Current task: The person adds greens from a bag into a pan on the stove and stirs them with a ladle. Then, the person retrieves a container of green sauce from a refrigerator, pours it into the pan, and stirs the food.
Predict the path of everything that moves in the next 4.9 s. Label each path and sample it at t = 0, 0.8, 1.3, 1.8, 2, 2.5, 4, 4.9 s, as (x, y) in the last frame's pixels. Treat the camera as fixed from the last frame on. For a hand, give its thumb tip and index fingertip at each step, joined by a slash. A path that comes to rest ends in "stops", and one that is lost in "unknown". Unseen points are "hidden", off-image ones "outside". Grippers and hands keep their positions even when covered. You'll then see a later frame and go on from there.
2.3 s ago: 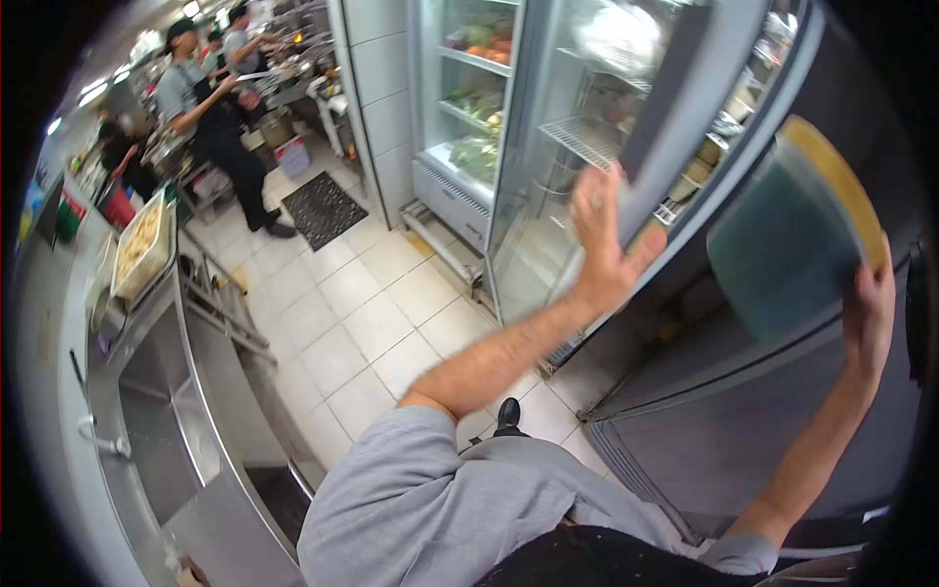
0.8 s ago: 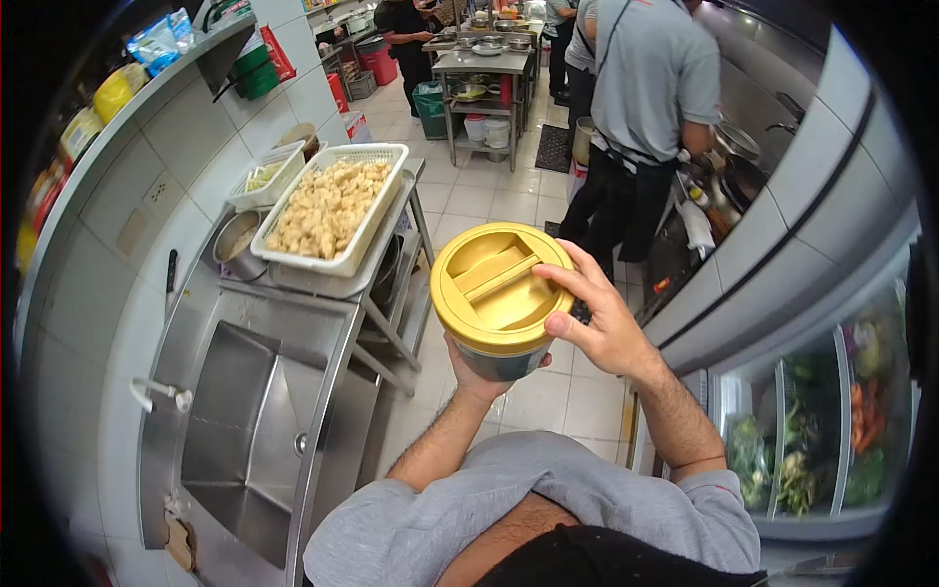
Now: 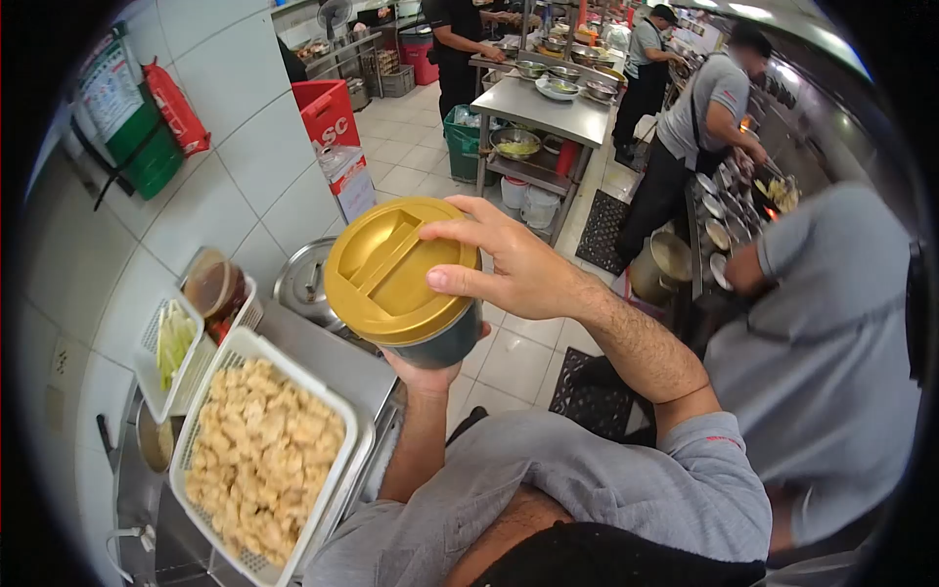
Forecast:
plastic container of green sauce: (421, 311) (424, 90) (395, 55) (387, 36) (384, 33) (388, 21) (469, 5) (545, 5)
round yellow lid: (402, 269) (421, 66) (393, 31) (386, 20) (383, 20) (388, 9) outside (548, 4)
black-handled kitchen knife: hidden hidden hidden hidden hidden hidden outside (554, 18)
left hand: (366, 316)/(423, 267) (403, 90)/(424, 83) (379, 54)/(399, 48) (376, 35)/(391, 34) (374, 32)/(387, 30) (382, 20)/(393, 19) (466, 3)/(473, 4) (545, 4)/(550, 5)
right hand: (440, 284)/(429, 235) (423, 64)/(411, 66) (392, 31)/(387, 30) (387, 19)/(384, 18) (385, 19)/(381, 19) (387, 10)/(386, 10) outside (549, 5)/(549, 6)

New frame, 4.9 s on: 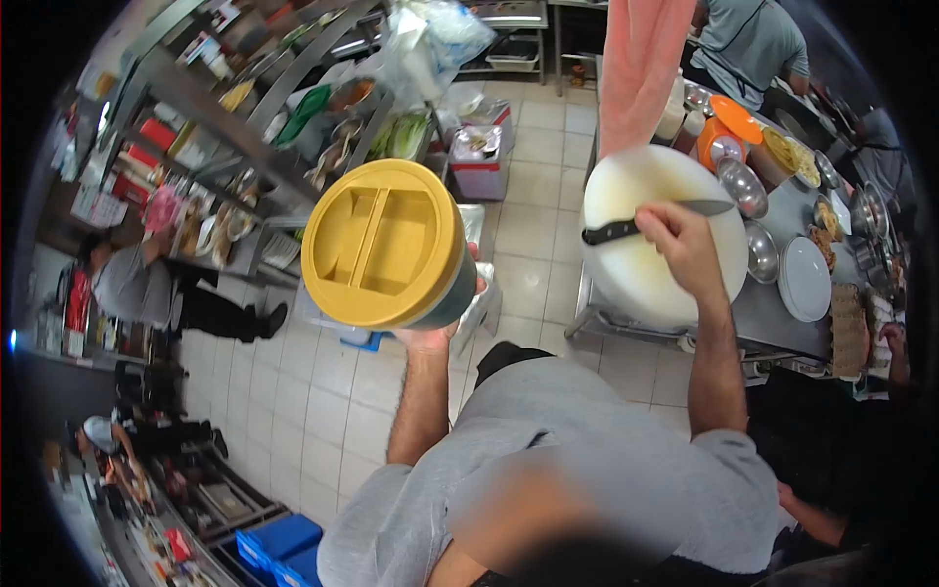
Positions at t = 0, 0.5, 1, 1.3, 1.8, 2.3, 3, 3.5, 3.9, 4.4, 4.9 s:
plastic container of green sauce: (414, 273) (480, 66) (514, 8) outside outside outside outside (346, 3) (308, 18) (270, 35) (263, 37)
round yellow lid: (381, 244) (479, 47) (525, 1) outside outside outside outside outside (313, 25) (321, 35) (315, 35)
left hand: (371, 272)/(421, 228) (445, 60)/(495, 51) (486, 4)/(522, 1) outside outside outside outside (343, 5)/(344, 3) (309, 18)/(309, 17) (270, 36)/(274, 33) (259, 39)/(268, 34)
right hand: (643, 218)/(640, 221) (673, 140)/(679, 135) (546, 43)/(549, 39) (552, 24)/(556, 22) outside outside outside outside (312, 19)/(308, 21) (315, 31)/(314, 33) (310, 31)/(308, 31)

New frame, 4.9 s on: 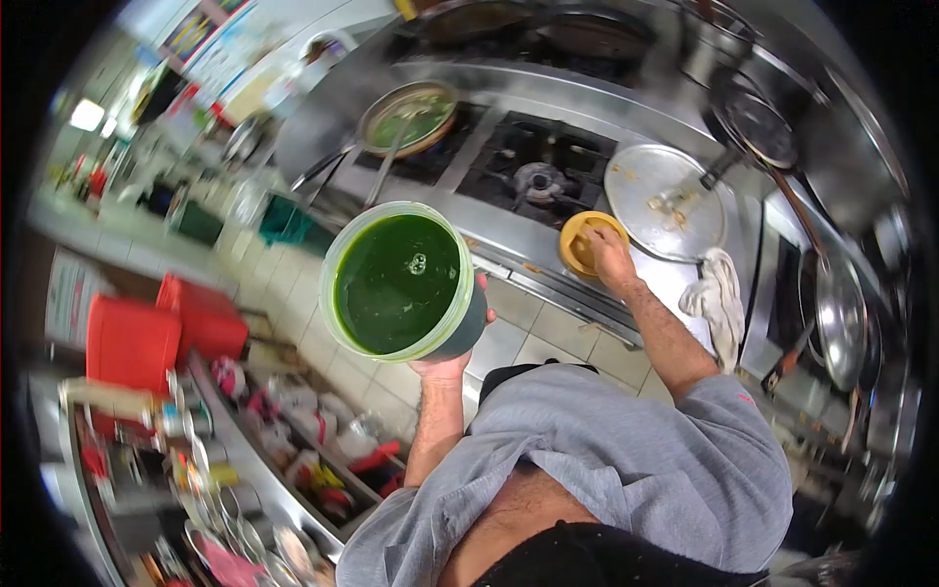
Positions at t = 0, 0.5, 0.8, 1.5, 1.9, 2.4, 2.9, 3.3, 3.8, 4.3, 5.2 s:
plastic container of green sauce: (405, 286) (480, 242) (541, 376) outside (525, 562) (452, 405) (292, 171) (259, 167) (268, 164) (289, 150) (294, 150)
bunch of spring rolls: hidden hidden outside outside outside (379, 526) (539, 259) (572, 44) (607, 45) (594, 48) (585, 26)
left hand: (387, 310)/(434, 264) (448, 253)/(523, 253) (484, 366)/(578, 402) (501, 584)/outside (502, 547)/(543, 581) (397, 350)/(468, 408) (273, 183)/(308, 172) (251, 184)/(274, 155) (261, 179)/(284, 149) (281, 164)/(306, 137) (284, 164)/(311, 139)
right hand: (596, 247)/(586, 230) (638, 495)/(657, 499) outside outside outside outside (495, 269)/(518, 247) (523, 18)/(529, 23) (578, 21)/(584, 26) (588, 29)/(595, 29) (547, 25)/(552, 21)

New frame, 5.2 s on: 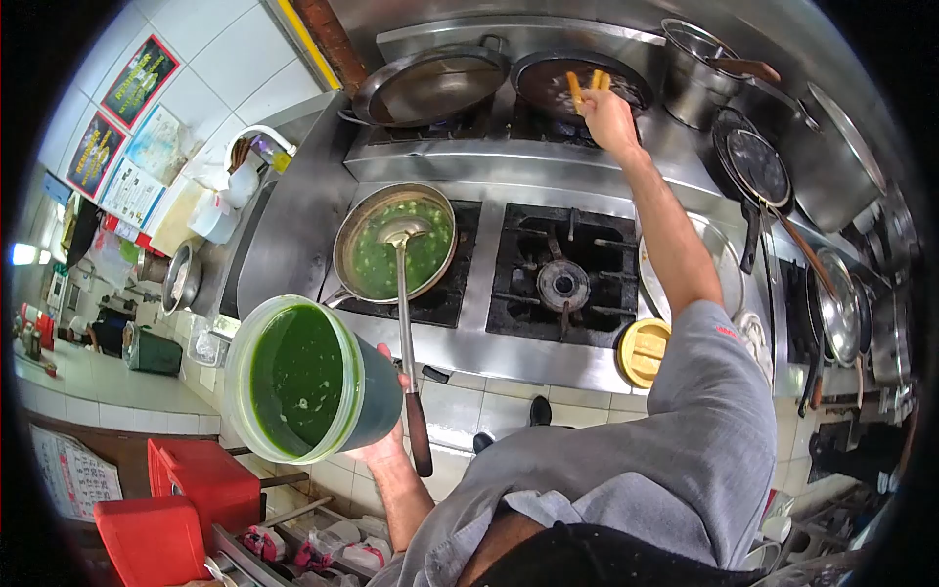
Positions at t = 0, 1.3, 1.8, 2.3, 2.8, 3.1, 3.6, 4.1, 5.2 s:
plastic container of green sauce: (311, 382) (259, 445) (265, 443) (298, 430) (314, 446) (292, 448) (284, 388) (291, 275) (304, 226)
long metal ladle with wooden handle: (406, 338) (406, 338) (406, 338) (406, 338) (406, 338) (406, 338) (406, 338) (419, 338) (361, 358)
orange stove knob: hidden (576, 379) (573, 382) hidden hidden hidden (394, 450) hidden hidden
left hand: (309, 410)/(327, 355) (259, 462)/(273, 428) (261, 462)/(280, 426) (281, 447)/(312, 419) (301, 446)/(328, 426) (251, 445)/(271, 418) (251, 366)/(261, 370) (250, 261)/(257, 264) (273, 210)/(277, 212)
right hand: (587, 111)/(586, 103) (582, 375)/(585, 370) (580, 378)/(580, 375) (312, 446)/(338, 442) (324, 455)/(333, 445) (318, 450)/(327, 442) (298, 375)/(314, 366) (427, 405)/(435, 359) (359, 388)/(356, 377)

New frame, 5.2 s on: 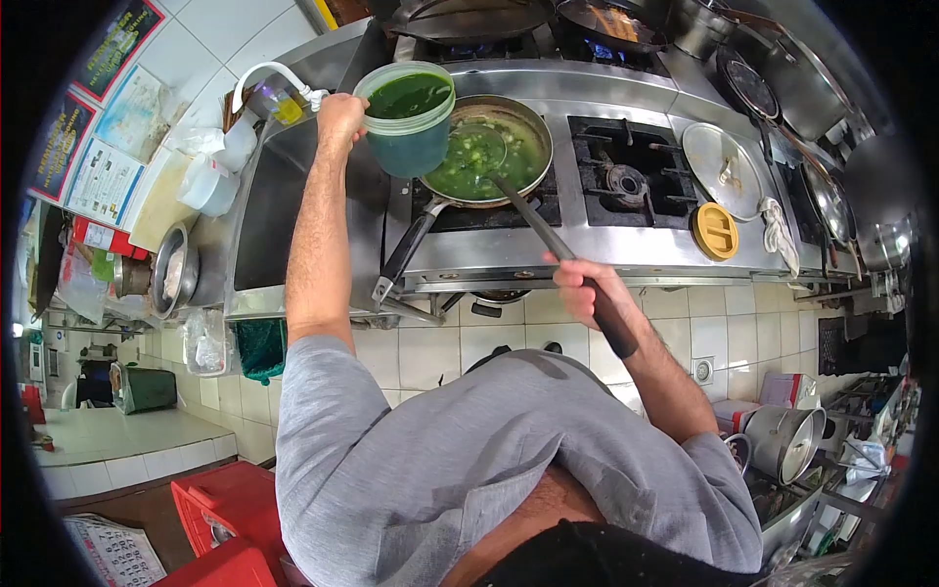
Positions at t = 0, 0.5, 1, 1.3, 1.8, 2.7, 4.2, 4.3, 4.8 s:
plastic container of green sauce: (406, 119) (397, 111) (404, 119) (406, 121) (409, 126) (407, 116) (814, 341) (821, 388) (823, 500)
long metal ladle with wooden handle: (546, 235) (574, 228) (555, 229) (544, 212) (546, 234) (545, 232) hidden hidden hidden
left hand: (364, 101)/(364, 107) (351, 92)/(350, 94) (362, 101)/(361, 103) (366, 102)/(365, 104) (370, 104)/(370, 107) (369, 101)/(368, 102) (842, 306)/(833, 299) (850, 358)/(844, 351) (845, 491)/(840, 485)
right hand: (567, 260)/(546, 256) (643, 303)/(620, 257) (561, 263)/(570, 233) (558, 257)/(562, 226) (550, 283)/(562, 243) (562, 257)/(553, 250) (739, 469)/(737, 464) (732, 508)/(733, 506) (744, 540)/(750, 545)

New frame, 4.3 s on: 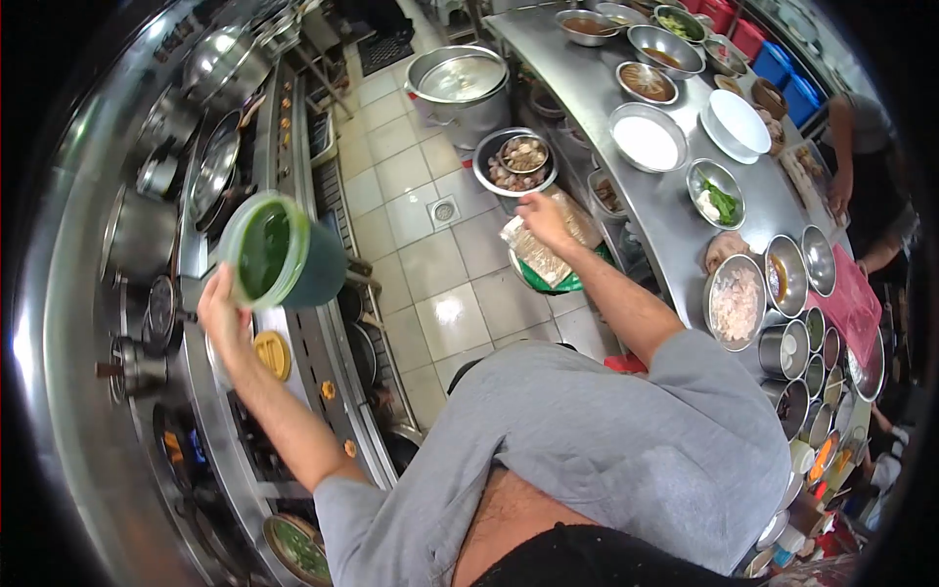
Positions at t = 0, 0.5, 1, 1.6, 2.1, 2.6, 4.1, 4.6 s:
plastic container of green sauce: (282, 254) (465, 39) outside outside stops
round yellow lid: (271, 355) (271, 355) (271, 355) (271, 355) (271, 355) (271, 355) outside outside
left hand: (222, 265)/(229, 264) (432, 14)/(432, 25) outside outside (475, 8)/(468, 9) (389, 336)/(394, 343) (398, 389)/(406, 398) (390, 376)/(396, 381)
right hand: (514, 213)/(516, 206) (561, 146)/(566, 128) (576, 123)/(579, 105) (583, 119)/(581, 104) (573, 112)/(577, 98) (550, 125)/(553, 105) outside outside

